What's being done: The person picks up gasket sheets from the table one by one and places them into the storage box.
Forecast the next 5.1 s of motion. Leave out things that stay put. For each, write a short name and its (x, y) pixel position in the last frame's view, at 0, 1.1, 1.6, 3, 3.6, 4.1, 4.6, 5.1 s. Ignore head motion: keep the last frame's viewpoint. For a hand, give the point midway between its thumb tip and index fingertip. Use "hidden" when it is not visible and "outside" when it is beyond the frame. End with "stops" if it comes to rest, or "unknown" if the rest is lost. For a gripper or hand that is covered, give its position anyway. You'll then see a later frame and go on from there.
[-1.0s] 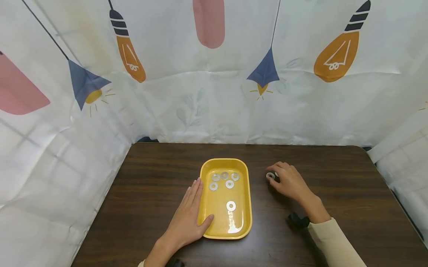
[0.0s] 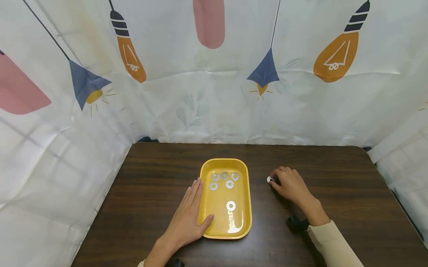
silver metal ring gasket: (270, 179) (270, 183) (269, 184) (263, 184) (260, 183) (253, 181) (244, 179) (236, 180)
right hand: (266, 182) (268, 188) (268, 188) (259, 188) (255, 186) (248, 184) (238, 182) (230, 183)

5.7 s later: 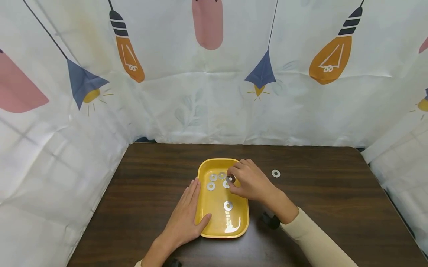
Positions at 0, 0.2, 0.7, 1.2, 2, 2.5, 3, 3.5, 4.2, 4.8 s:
silver metal ring gasket: (229, 179) (228, 179) (224, 180) (219, 193) (219, 199) stops
right hand: (223, 182) (222, 182) (218, 183) (214, 185) (241, 180) (257, 177) (263, 177) (267, 177) (270, 180) (272, 181)

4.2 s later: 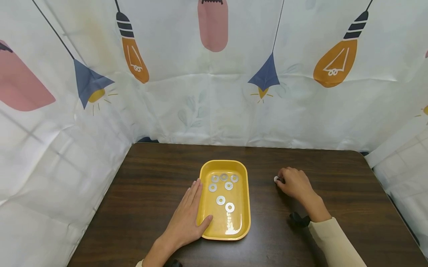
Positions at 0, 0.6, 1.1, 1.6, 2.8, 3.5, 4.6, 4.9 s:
silver metal ring gasket: (277, 179) (276, 180) (275, 180) (275, 180) (270, 180) (263, 179) (245, 178) (242, 179)
right hand: (272, 183) (274, 184) (274, 184) (270, 183) (265, 182) (258, 182) (240, 180) (236, 182)

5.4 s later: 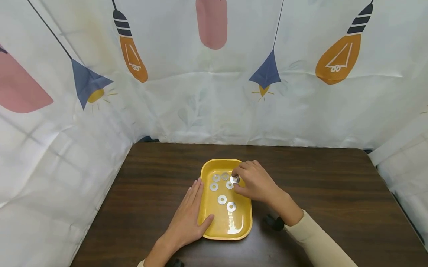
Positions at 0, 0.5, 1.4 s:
silver metal ring gasket: (235, 179) (229, 182) (224, 183)
right hand: (228, 183) (223, 185) (218, 186)

